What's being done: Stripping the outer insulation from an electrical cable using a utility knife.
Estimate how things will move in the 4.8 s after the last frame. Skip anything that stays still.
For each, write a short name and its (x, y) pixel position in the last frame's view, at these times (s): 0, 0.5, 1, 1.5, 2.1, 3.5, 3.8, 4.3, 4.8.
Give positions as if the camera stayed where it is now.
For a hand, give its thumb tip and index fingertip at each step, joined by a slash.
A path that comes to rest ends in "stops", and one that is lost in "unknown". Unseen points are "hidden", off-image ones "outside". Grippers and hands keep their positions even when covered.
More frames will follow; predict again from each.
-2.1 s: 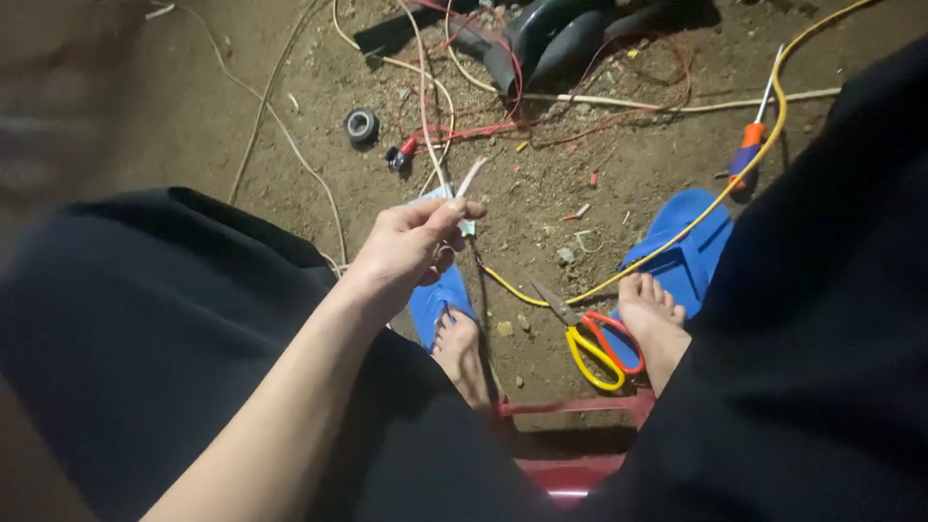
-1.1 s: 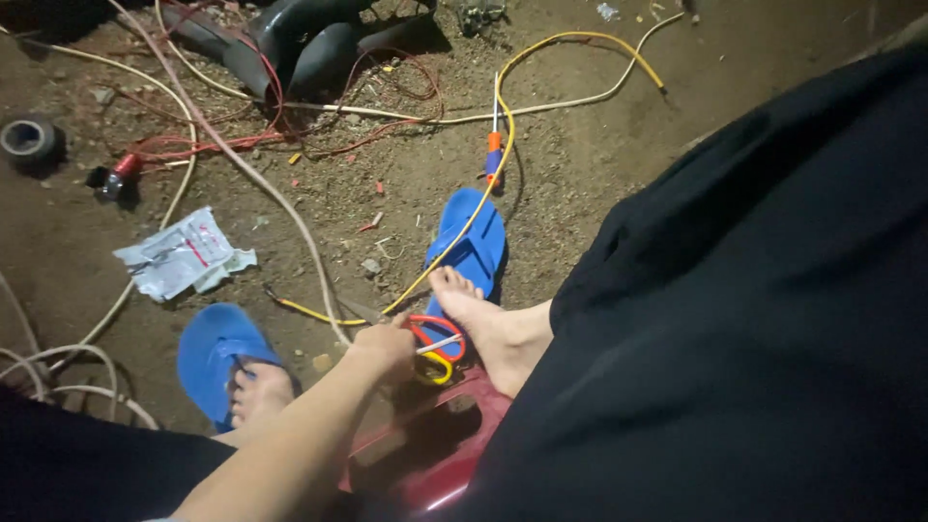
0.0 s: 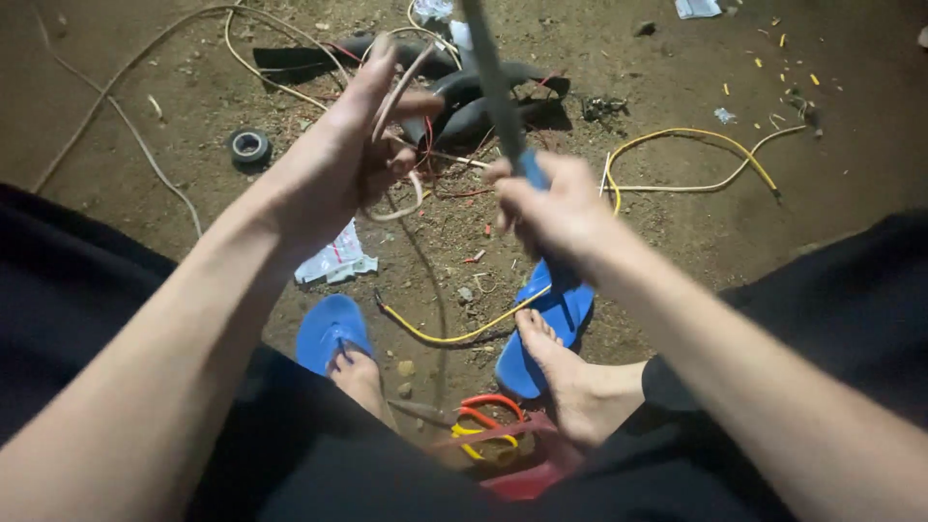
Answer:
pale pink electrical cable: (389, 109) (366, 203) (377, 191) (384, 191) (386, 193) (372, 190) (368, 195) (371, 194) (383, 195)
blue-handled knife: (522, 152) (502, 230) (537, 205) (496, 263) (494, 283) (493, 282) (495, 288) (494, 282) (492, 278)
left hand: (371, 52)/(446, 109) (404, 206)/(414, 222) (435, 204)/(448, 196) (439, 211)/(444, 216) (451, 217)/(458, 224) (446, 231)/(449, 227) (444, 236)/(448, 236) (445, 202)/(451, 213) (449, 208)/(447, 220)
right hand: (503, 190)/(486, 179) (493, 249)/(482, 250) (519, 212)/(509, 174) (472, 199)/(476, 186) (455, 244)/(469, 208) (459, 244)/(469, 212) (453, 250)/(464, 220) (458, 244)/(470, 214) (454, 238)/(477, 192)

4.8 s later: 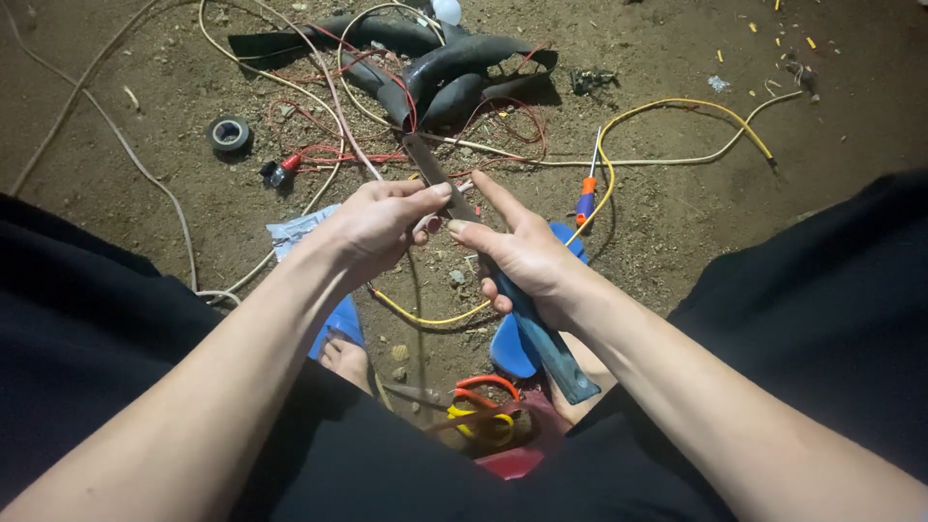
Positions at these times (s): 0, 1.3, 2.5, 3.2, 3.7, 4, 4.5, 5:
pale pink electrical cable: (378, 178) (393, 170) (409, 170) (403, 172) (397, 169) (392, 163) (376, 163) (385, 154)
blue-handled knife: (493, 267) (492, 258) (495, 259) (492, 261) (493, 265) (512, 241) (660, 163) (490, 243)
left hand: (448, 193)/(446, 206) (453, 169)/(449, 195) (452, 170)/(444, 202) (451, 175)/(440, 204) (456, 170)/(441, 199) (451, 181)/(442, 190) (363, 139)/(371, 153) (431, 176)/(434, 177)
right hand: (453, 224)/(478, 176) (458, 216)/(480, 172) (454, 209)/(470, 175) (451, 209)/(466, 180) (459, 199)/(468, 188) (479, 174)/(486, 203) (664, 75)/(649, 100) (441, 193)/(474, 146)

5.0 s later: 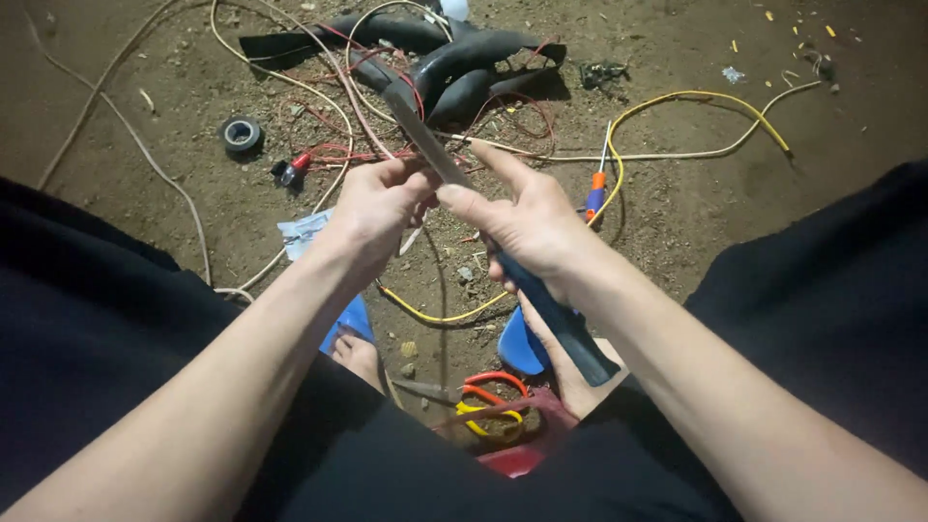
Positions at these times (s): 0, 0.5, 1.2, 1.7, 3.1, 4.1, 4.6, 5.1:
pale pink electrical cable: (390, 157) (398, 170) (412, 162) (378, 158) (364, 167) (370, 160) stops
blue-handled knife: (496, 244) (503, 249) (504, 244) (545, 241) (515, 254) (498, 255) stops
left hand: (436, 178)/(439, 179) (440, 191)/(449, 202) (454, 157)/(457, 190) (408, 146)/(447, 176) (448, 187)/(455, 198) (436, 166)/(458, 186) (439, 152)/(450, 203) (444, 148)/(455, 200)
right hand: (446, 195)/(479, 146) (461, 207)/(480, 163) (464, 197)/(472, 158) (515, 159)/(515, 165) (470, 176)/(455, 181) (457, 195)/(476, 170) stops

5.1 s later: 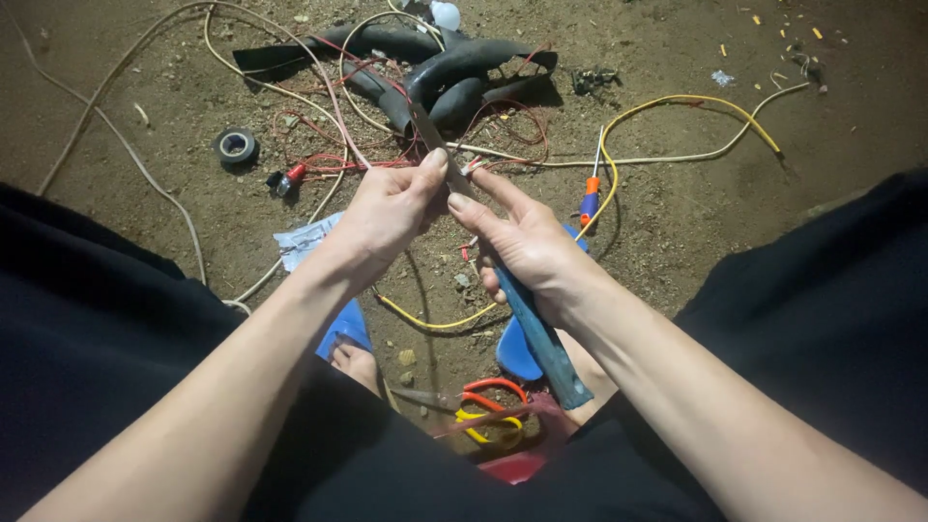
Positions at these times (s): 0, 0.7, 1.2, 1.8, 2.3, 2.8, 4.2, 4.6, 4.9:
pale pink electrical cable: (368, 167) (367, 163) (368, 166) (375, 160) (382, 160) (382, 160) (376, 147) (385, 152) (377, 152)
blue-handled knife: (496, 261) (491, 254) (490, 241) (494, 241) (496, 240) (510, 240) (532, 223) (530, 227) (523, 239)
left hand: (441, 153)/(452, 205) (441, 147)/(452, 202) (435, 146)/(442, 194) (455, 167)/(451, 192) (455, 166)/(456, 192) (449, 175)/(459, 163) (421, 162)/(433, 162) (430, 181)/(449, 174) (428, 178)/(451, 170)
right hand: (455, 199)/(474, 173) (454, 197)/(472, 179) (447, 206)/(479, 157) (458, 199)/(470, 160) (454, 192)/(467, 156) (475, 165)/(469, 155) (507, 150)/(474, 146) (493, 132)/(511, 191) (476, 149)/(471, 193)

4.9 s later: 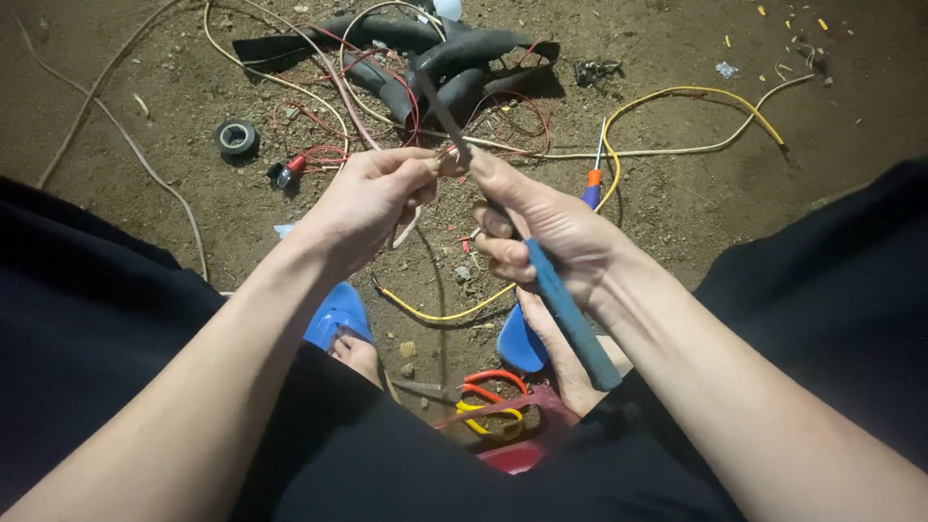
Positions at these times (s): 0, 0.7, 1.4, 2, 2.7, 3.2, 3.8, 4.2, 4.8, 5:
pale pink electrical cable: (377, 148) (357, 149) (360, 153) (363, 154) (364, 151) (362, 147) (366, 148) (372, 149) (379, 153) (394, 154)
blue-handled knife: (525, 235) (489, 251) (489, 244) (493, 240) (483, 247) (487, 243) stops
left hand: (429, 174)/(452, 166) (430, 186)/(449, 199) (443, 163)/(442, 198) (450, 163)/(454, 203) (436, 179)/(446, 178) (449, 154)/(457, 173) (447, 155)/(451, 180) (449, 152)/(450, 186) (452, 156)/(455, 185) (453, 159)/(458, 176)
right hand: (477, 143)/(472, 188) (447, 199)/(466, 165) (453, 196)/(474, 162) (459, 191)/(469, 171) (443, 205)/(473, 164) (452, 194)/(478, 160) (454, 193)/(477, 160) (455, 193)/(475, 163) (456, 192)/(482, 169) (453, 190)/(493, 136)

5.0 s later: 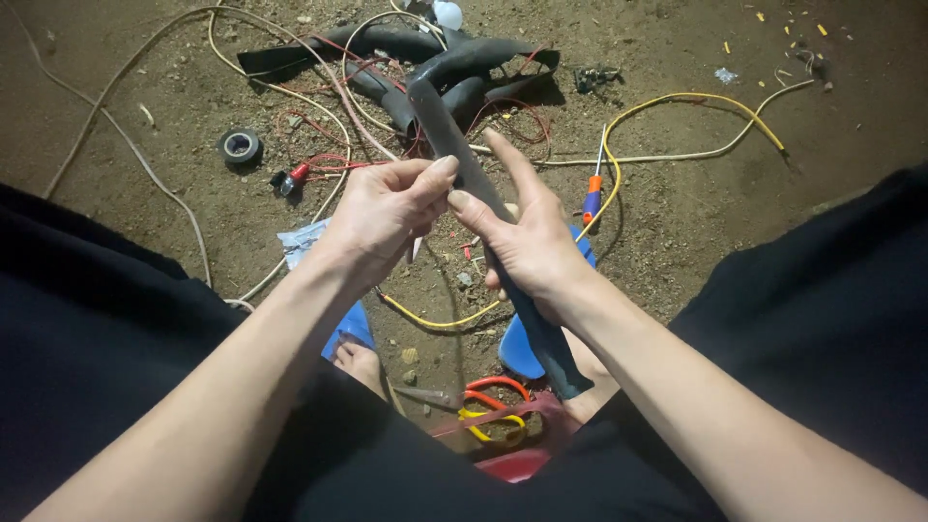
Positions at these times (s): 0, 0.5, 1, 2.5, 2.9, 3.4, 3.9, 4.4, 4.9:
pale pink electrical cable: (396, 160) (384, 160) (371, 149) (388, 155) (391, 158) (396, 161) (403, 156) (380, 148) (358, 147)
blue-handled knife: (494, 244) (511, 253) (487, 248) (490, 237) (489, 239) (491, 239) (515, 227) (538, 222) (531, 234)
left hand: (455, 164)/(460, 181) (437, 172)/(452, 178) (430, 170)/(444, 169) (438, 149)/(459, 167) (439, 149)/(457, 165) (439, 148)/(456, 170) (433, 138)/(457, 165) (440, 176)/(450, 161) (433, 166)/(443, 154)
right hand: (454, 195)/(494, 140) (462, 178)/(463, 149) (449, 202)/(475, 143) (458, 187)/(482, 146) (456, 189)/(480, 150) (458, 191)/(479, 157) (476, 161)/(492, 135) (528, 150)/(480, 140) (520, 157)/(480, 167)

